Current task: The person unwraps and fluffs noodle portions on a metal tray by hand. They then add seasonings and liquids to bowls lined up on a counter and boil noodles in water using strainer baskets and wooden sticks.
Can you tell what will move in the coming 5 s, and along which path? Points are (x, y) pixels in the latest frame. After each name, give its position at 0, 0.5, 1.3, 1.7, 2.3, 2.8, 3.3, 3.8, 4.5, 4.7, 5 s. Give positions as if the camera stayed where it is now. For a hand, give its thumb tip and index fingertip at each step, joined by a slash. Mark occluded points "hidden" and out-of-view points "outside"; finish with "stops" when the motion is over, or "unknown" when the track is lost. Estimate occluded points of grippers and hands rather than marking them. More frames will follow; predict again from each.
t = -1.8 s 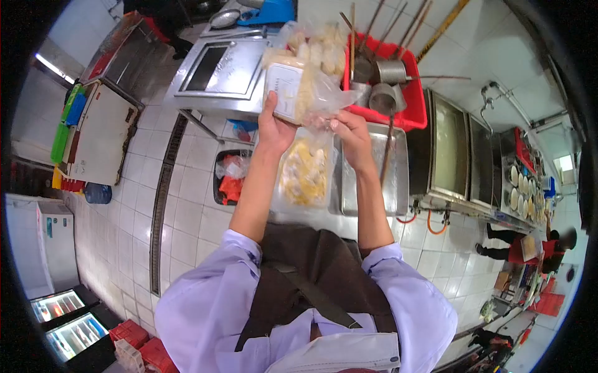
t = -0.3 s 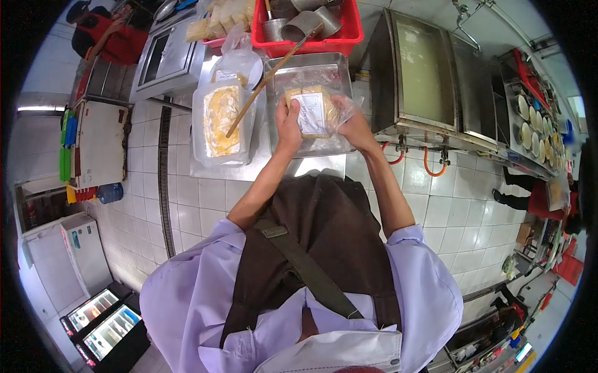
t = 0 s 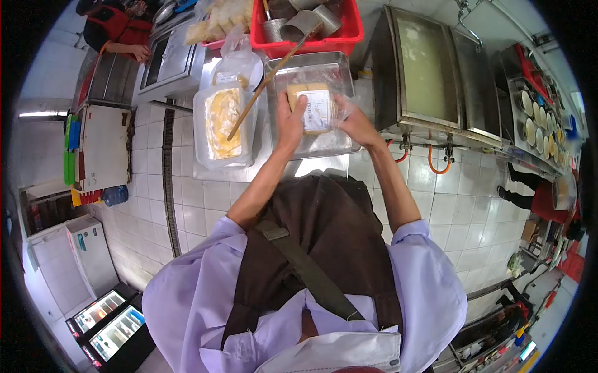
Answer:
clear plastic noodle bag with white label: (313, 108) (305, 107) (302, 109) (318, 107) (307, 118) (275, 108) (174, 32) (220, 15) (215, 19) stops
yellow noodle portion: hidden hidden hidden hidden (339, 115) (339, 115) (339, 115) (339, 115) (321, 117) (302, 119) (307, 123)
left hand: (301, 93)/(298, 87) (286, 94)/(288, 90) (281, 94)/(295, 90) (305, 113)/(300, 94) (302, 111)/(295, 110) (254, 91)/(253, 89) (153, 21)/(155, 20) (216, 13)/(216, 9) (318, 115)/(321, 111) (312, 119)/(307, 113) (315, 117)/(311, 113)
right hand: (325, 119)/(324, 98) (320, 116)/(315, 95) (318, 101)/(313, 91) (324, 94)/(316, 89) (328, 89)/(328, 84) (295, 113)/(289, 107) (178, 2)/(182, 7) (226, 16)/(231, 12) (328, 117)/(330, 105) (315, 123)/(311, 115) (315, 117)/(312, 115)

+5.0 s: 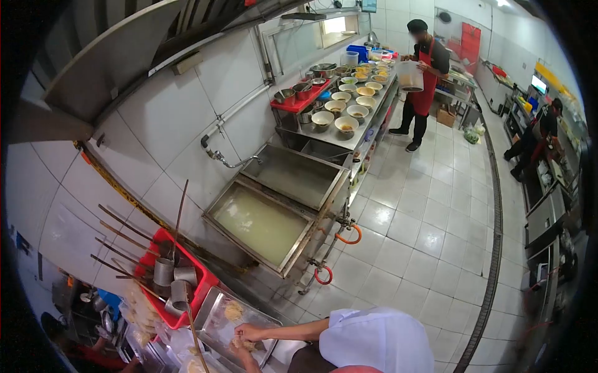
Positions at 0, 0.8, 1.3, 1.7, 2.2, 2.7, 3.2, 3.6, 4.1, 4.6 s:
yellow noodle portion: (234, 311) (234, 311) (234, 311) (234, 311) (234, 311) (234, 311) (234, 311) (234, 311) (226, 316) (222, 315)
yellow noodle portion: (243, 342) (236, 340) (239, 341) (235, 338) (238, 346) (242, 345) (241, 348) (246, 346) (252, 350) (252, 350)
left hand: (240, 337)/(236, 337) (232, 343)/(228, 341) (238, 343)/(234, 342) (233, 347)/(223, 344) (234, 348)/(229, 345) (243, 347)/(237, 345) (239, 352)/(238, 351) (243, 352)/(242, 347) (222, 327)/(213, 323) (213, 321)/(210, 315)
right hand: (242, 336)/(239, 336) (241, 340)/(233, 338) (237, 337)/(234, 337) (236, 337)/(231, 336) (238, 344)/(231, 342) (235, 344)/(226, 343) (235, 343)/(228, 342) (241, 341)/(235, 344) (218, 318)/(215, 315) (219, 312)/(212, 307)

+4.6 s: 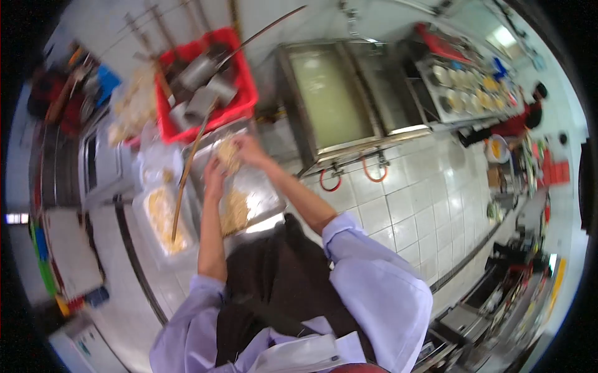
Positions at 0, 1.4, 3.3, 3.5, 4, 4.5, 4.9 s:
yellow noodle portion: (229, 154) (223, 154) (252, 142) (233, 118) (179, 151) (181, 162) (175, 170)
strainer basket with light wooden handle: (201, 104) (201, 104) (145, 106) (155, 121) (141, 137) (145, 148) (143, 155)
strainer basket with dark wooden handle: (196, 73) (196, 73) (186, 97) (194, 122) (180, 141) (184, 151) (180, 159)
left hand: (222, 158)/(221, 149) (172, 180)/(167, 170) (100, 48)/(117, 59) (126, 59)/(130, 62) (100, 75)/(98, 67) (104, 98)/(104, 92) (101, 106)/(103, 102)
right hand: (234, 151)/(230, 142) (228, 162)/(222, 148) (250, 123)/(237, 127) (225, 98)/(213, 103) (202, 146)/(202, 114) (209, 137)/(211, 128) (196, 147)/(199, 138)

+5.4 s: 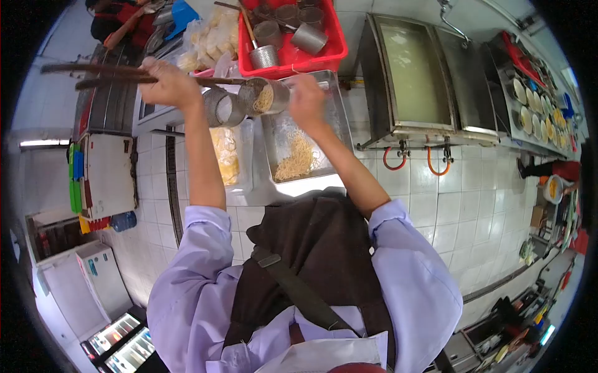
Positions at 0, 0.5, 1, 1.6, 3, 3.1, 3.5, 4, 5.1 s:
yellow noodle portion: (264, 98) (249, 102) (248, 113) (257, 122) (259, 121) (259, 123) (262, 110) (297, 118) (304, 107)
yellow noodle portion: (295, 159) (295, 159) (295, 159) (295, 159) (295, 159) (295, 159) (284, 168) (285, 170) (300, 163)
strainer basket with light wooden handle: (222, 108) (211, 114) (224, 116) (223, 126) (206, 119) (204, 121) (225, 117) (260, 121) (273, 104)
strainer basket with dark wooden handle: (263, 97) (247, 102) (253, 110) (255, 118) (257, 118) (257, 120) (260, 108) (295, 115) (303, 104)
left hand: (147, 55)/(163, 61) (142, 63)/(155, 68) (171, 31)/(183, 40) (175, 34)/(185, 39) (193, 24)/(196, 24) (187, 27)/(192, 29) (176, 37)/(187, 43) (245, 34)/(244, 35) (293, 38)/(284, 49)
right hand: (290, 84)/(290, 77) (285, 68)/(287, 71) (256, 87)/(258, 82) (275, 85)/(278, 81) (270, 73)/(265, 72) (282, 56)/(276, 56) (286, 167)/(280, 143) (295, 169)/(279, 167) (308, 168)/(287, 156)

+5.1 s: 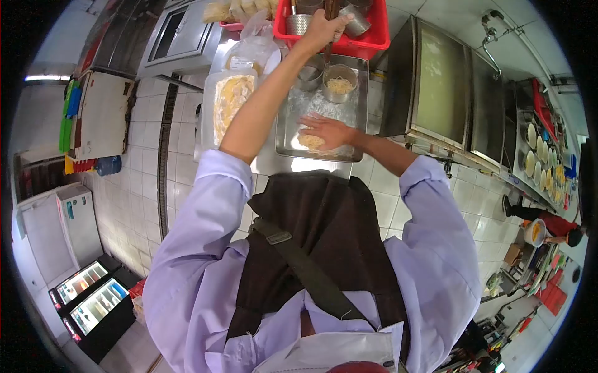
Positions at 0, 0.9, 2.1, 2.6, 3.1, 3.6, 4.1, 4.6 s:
yellow noodle portion: (340, 86) (345, 76) (352, 74) (452, 99) (461, 109) (446, 120) stops
yellow noodle portion: (312, 140) (312, 116) hidden (496, 165) (518, 163) (517, 158) hidden hidden
strainer basket with light wooden handle: (309, 74) (308, 72) (304, 66) (422, 102) (437, 104) (424, 116) stops
strainer basket with dark wooden handle: (340, 83) (343, 75) (352, 70) (446, 95) (456, 104) (441, 117) stops
thin metal stirring utensil: hidden hidden hidden hidden hidden hidden (507, 160) (517, 147)
left hand: (350, 16)/(337, 24) (345, 24)/(342, 29) (380, 31)/(375, 29) (494, 67)/(489, 78) (507, 94)/(498, 101) (491, 99)/(488, 103) (480, 122)/(474, 109) (393, 182)/(392, 178)
right hand: (319, 147)/(301, 129) (310, 113)/(305, 110) (312, 87)/(312, 81) (440, 186)/(442, 181) (440, 201)/(439, 197) (455, 199)/(454, 196) (510, 169)/(510, 173) (527, 151)/(523, 150)

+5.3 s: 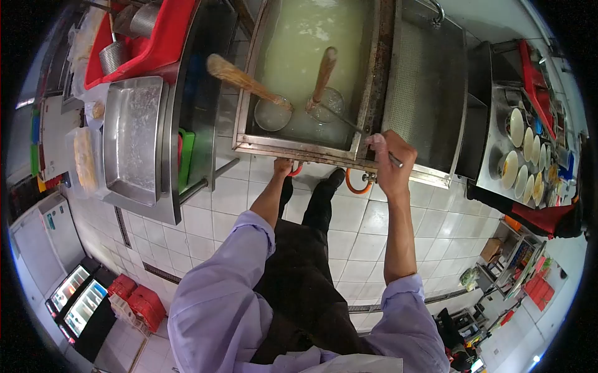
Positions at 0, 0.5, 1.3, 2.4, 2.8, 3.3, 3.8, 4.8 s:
strainer basket with light wooden handle: (273, 113) (273, 113) (273, 113) (282, 116) (282, 118) (289, 117) (286, 105) (286, 105)
thin metal stirring utensil: (355, 128) (348, 138) (376, 152) (304, 116) (303, 133) (329, 132) (490, 199) (439, 120)
left hand: (295, 159)/(296, 151) (286, 162)/(285, 165) (268, 158)/(168, 88) (339, 204)/(329, 199) (336, 218)/(320, 219) (337, 194)/(331, 187) (357, 89)/(337, 25) (345, 236)/(345, 230)
right hand: (374, 134)/(372, 138) (367, 139)/(363, 146) (381, 139)/(375, 145) (314, 112)/(318, 116) (314, 124)/(315, 129) (319, 137)/(322, 134) (490, 203)/(483, 196) (450, 168)/(450, 168)

